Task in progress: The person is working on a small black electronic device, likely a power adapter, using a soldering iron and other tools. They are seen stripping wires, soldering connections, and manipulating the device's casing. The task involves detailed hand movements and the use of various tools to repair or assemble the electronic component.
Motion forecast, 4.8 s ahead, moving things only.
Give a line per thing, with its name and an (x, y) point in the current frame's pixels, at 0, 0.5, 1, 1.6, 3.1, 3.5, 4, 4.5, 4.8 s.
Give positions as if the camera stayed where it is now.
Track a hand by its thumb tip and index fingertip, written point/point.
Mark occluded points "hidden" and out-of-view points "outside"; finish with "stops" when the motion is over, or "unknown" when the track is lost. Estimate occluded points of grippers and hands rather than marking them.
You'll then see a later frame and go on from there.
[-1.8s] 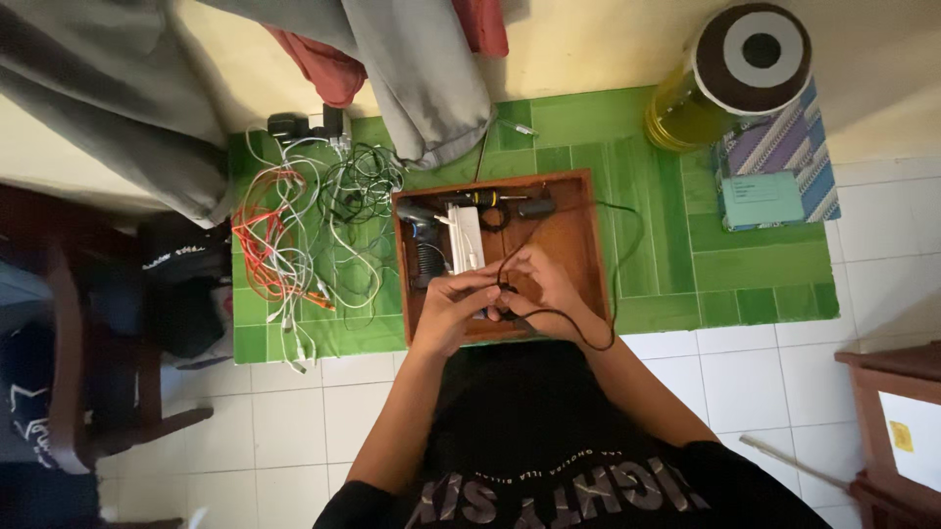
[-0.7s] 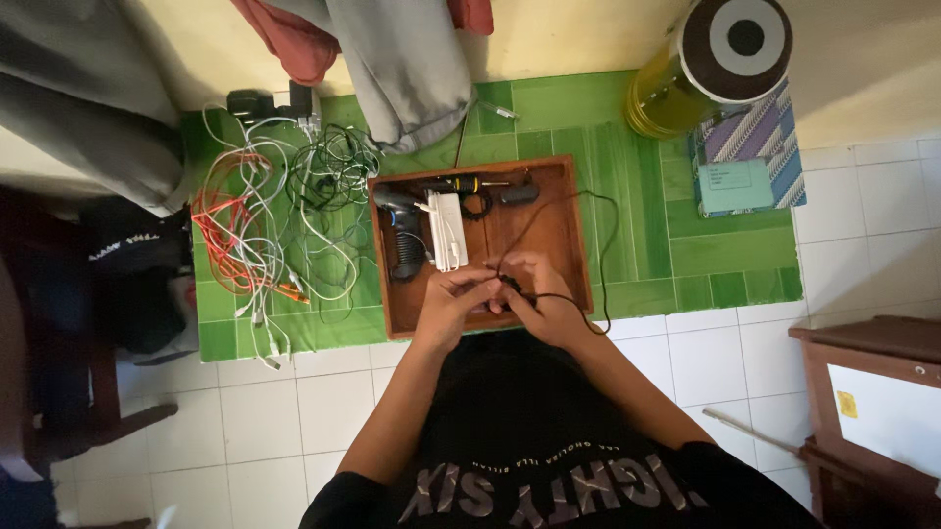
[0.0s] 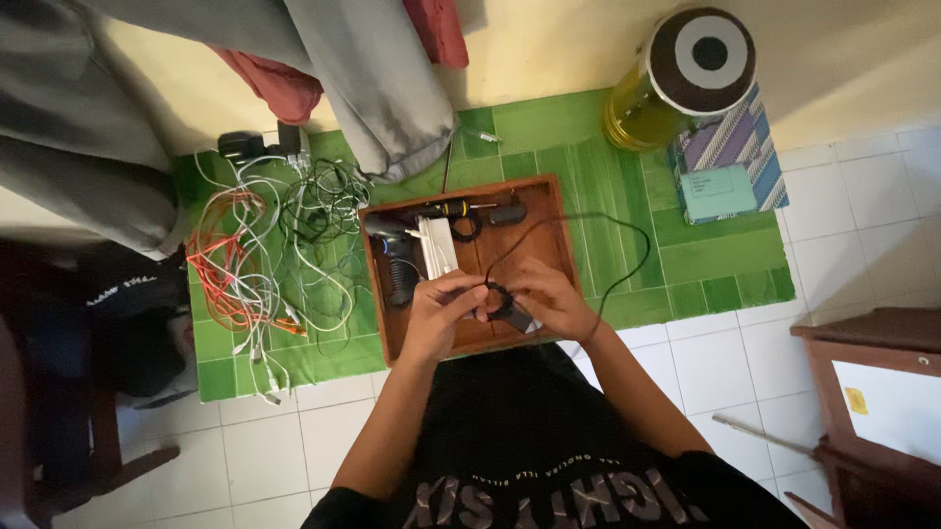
black power adapter with coiled cord: (510, 312) (458, 300) (441, 306) (474, 322) (471, 303) (477, 307) stops
left hand: (480, 292)/(487, 285) (396, 276)/(401, 268) (368, 291)/(371, 280) (416, 295)/(422, 286) (423, 278)/(426, 272) (435, 286)/(438, 277) (429, 286)/(432, 280) (435, 285)/(438, 276) (437, 284)/(439, 277)
right hand: (513, 299)/(508, 290) (522, 278)/(533, 279) (516, 294)/(519, 288) (459, 298)/(433, 287) (483, 280)/(465, 267) (461, 285)/(451, 282) (467, 272)/(469, 272) (470, 294)/(463, 290) (485, 286)/(484, 284)

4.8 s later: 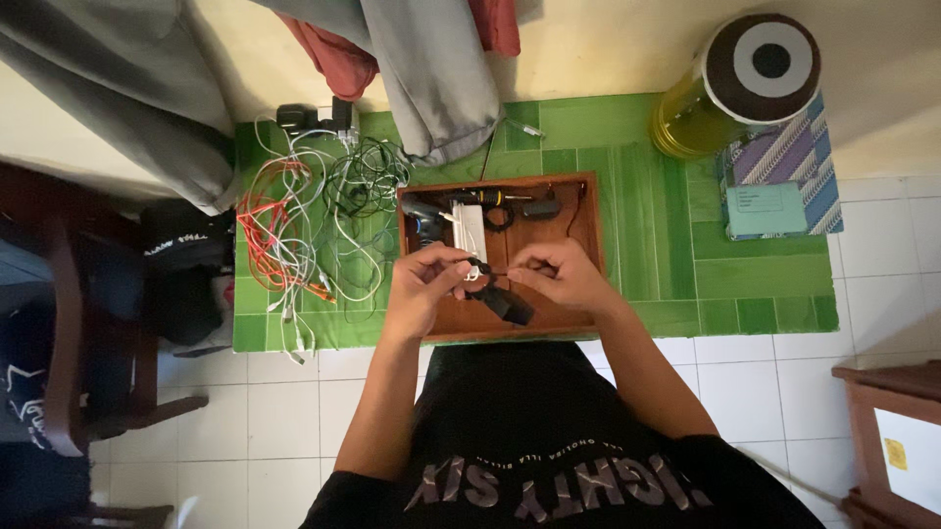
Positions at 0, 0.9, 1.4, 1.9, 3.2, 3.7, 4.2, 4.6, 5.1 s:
black power adapter with coiled cord: (500, 301) (502, 299) (501, 315) (486, 285) (427, 228) (418, 210) (449, 228) (453, 224) (460, 222)
left hand: (466, 267)/(469, 261) (466, 263)/(470, 259) (488, 285)/(493, 276) (475, 272)/(471, 264) (375, 246)/(383, 236) (404, 247)/(401, 237) (422, 251)/(424, 242) (434, 256)/(433, 246) (439, 257)/(438, 246)
right hand: (513, 276)/(512, 275) (515, 258)/(518, 254) (520, 267)/(525, 264) (536, 276)/(535, 273) (647, 239)/(645, 236) (658, 218)/(627, 239) (544, 261)/(553, 255) (546, 258)/(557, 255) (539, 265)/(549, 262)

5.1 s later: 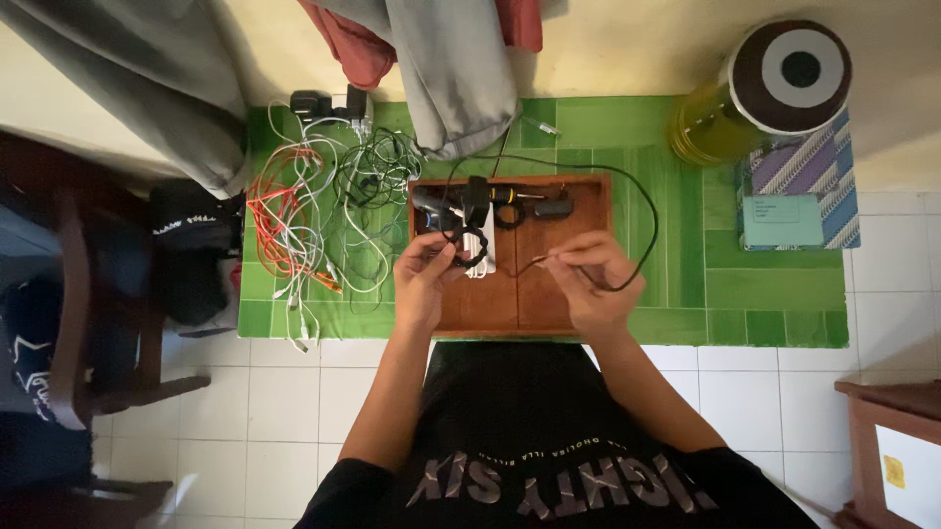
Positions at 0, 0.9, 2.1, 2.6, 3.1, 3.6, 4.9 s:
black power adapter with coiled cord: (472, 215) (500, 225) (485, 212) (413, 227) (425, 248) (421, 248) (457, 245)
left hand: (448, 249)/(448, 238) (466, 257)/(466, 244) (446, 251)/(449, 237) (383, 264)/(384, 252) (395, 275)/(392, 258) (376, 279)/(376, 259) (412, 278)/(429, 262)
right hand: (551, 263)/(562, 261) (501, 284)/(512, 253) (534, 277)/(530, 265) (542, 270)/(522, 246) (463, 276)/(456, 274) (500, 255)/(501, 253) (480, 255)/(482, 250)

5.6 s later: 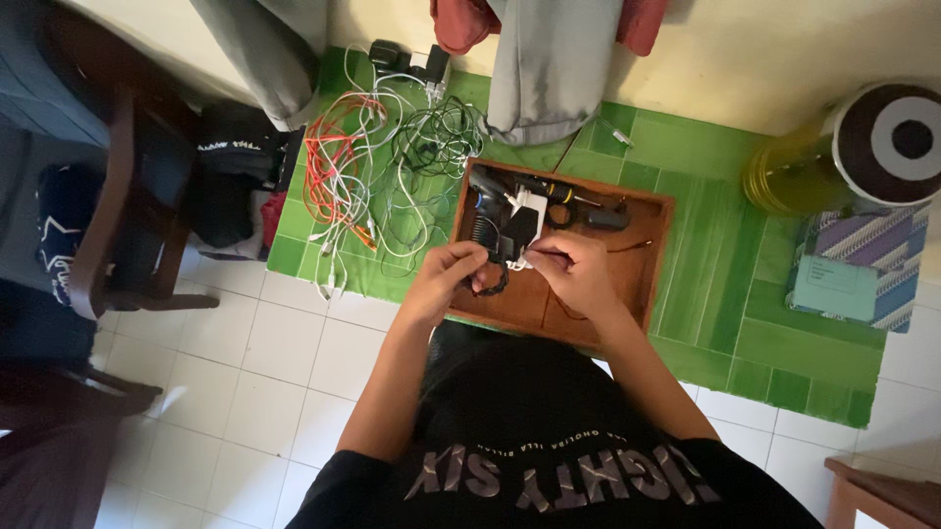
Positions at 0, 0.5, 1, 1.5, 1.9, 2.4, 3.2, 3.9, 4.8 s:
black power adapter with coiled cord: (513, 237) (515, 239) (509, 233) (504, 245) (512, 281) (511, 279) (473, 245) (467, 233) (466, 243)
left hand: (480, 254)/(488, 263) (481, 252)/(491, 259) (493, 259)/(504, 259) (501, 280)/(502, 277) (522, 289)/(523, 272) (522, 285)/(523, 275) (477, 252)/(474, 238) (473, 248)/(473, 232) (481, 267)/(484, 253)
right hand: (530, 256)/(532, 251) (528, 272)/(528, 263) (527, 267)/(530, 259) (530, 268)/(533, 262) (527, 284)/(527, 276) (531, 281)/(530, 272) (582, 305)/(577, 302) (611, 292)/(598, 280) (601, 278)/(604, 268)

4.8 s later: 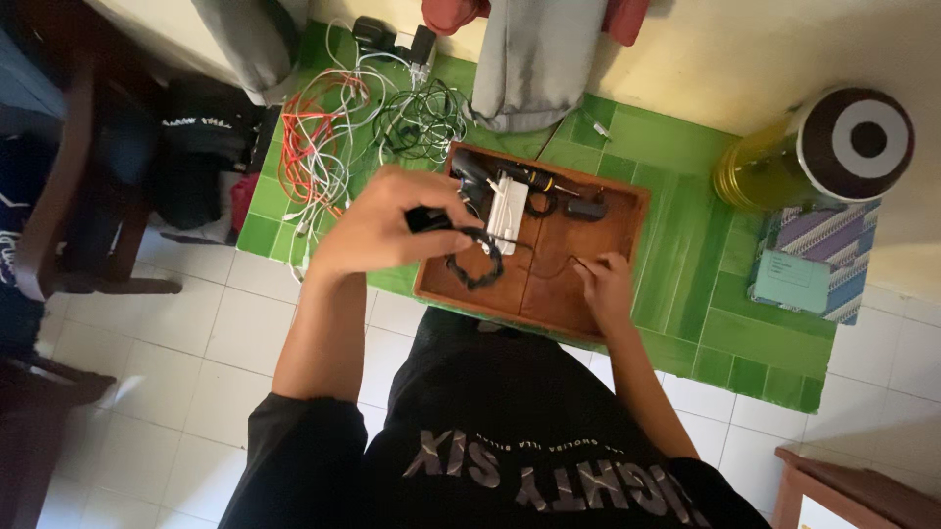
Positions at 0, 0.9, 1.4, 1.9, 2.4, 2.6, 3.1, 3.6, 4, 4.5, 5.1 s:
black power adapter with coiled cord: (444, 228) (498, 232) (515, 247) (514, 250) (497, 246) (483, 238) (475, 229) (477, 238) (473, 240) (478, 237) (483, 246)
left hand: (461, 248)/(464, 233) (508, 236)/(507, 224) (531, 257)/(527, 245) (524, 257)/(525, 249) (515, 250)/(513, 243) (508, 245)/(504, 239) (498, 237)/(500, 223) (507, 245)/(508, 231) (500, 253)/(498, 240) (503, 243)/(500, 231) (507, 256)/(503, 248)
right hand: (576, 267)/(580, 257) (542, 265)/(548, 257) (535, 262)/(556, 255) (535, 278)/(544, 255) (554, 268)/(560, 274) (568, 272)/(575, 277) (548, 267)/(542, 252) (547, 266)/(545, 265) (583, 249)/(582, 248) (546, 264)/(539, 248) (557, 259)/(550, 252)

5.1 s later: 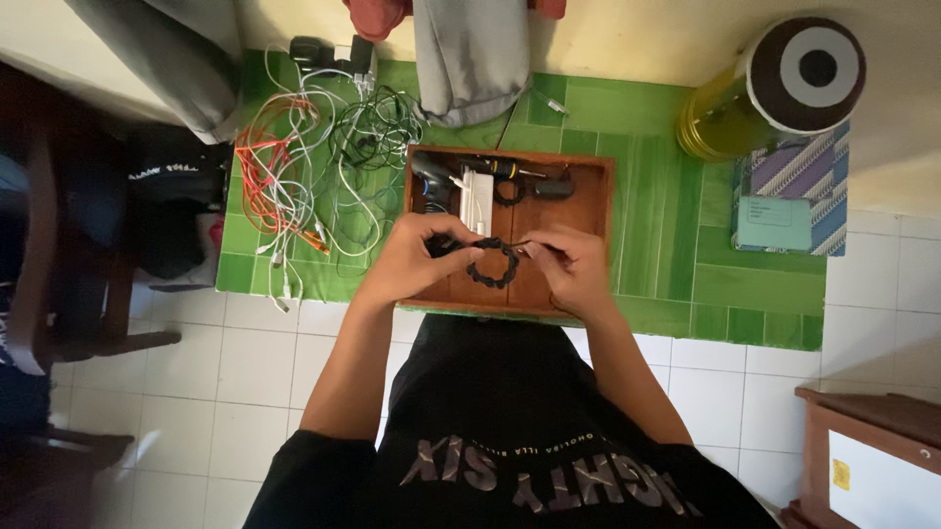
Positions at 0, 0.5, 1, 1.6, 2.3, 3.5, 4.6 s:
black power adapter with coiled cord: (453, 248) (473, 273) (467, 279) (473, 292) (486, 282) (423, 230) (509, 216)
left hand: (477, 255)/(472, 248) (485, 268)/(487, 262) (485, 259)/(488, 257) (504, 270)/(503, 262) (518, 254)/(517, 240) (417, 184)/(419, 171) (523, 266)/(512, 280)
right hand: (530, 248)/(522, 243) (531, 247)/(526, 247) (522, 255)/(523, 250) (529, 250)/(534, 245) (542, 259)/(542, 246) (581, 283)/(584, 286) (579, 265)/(579, 256)

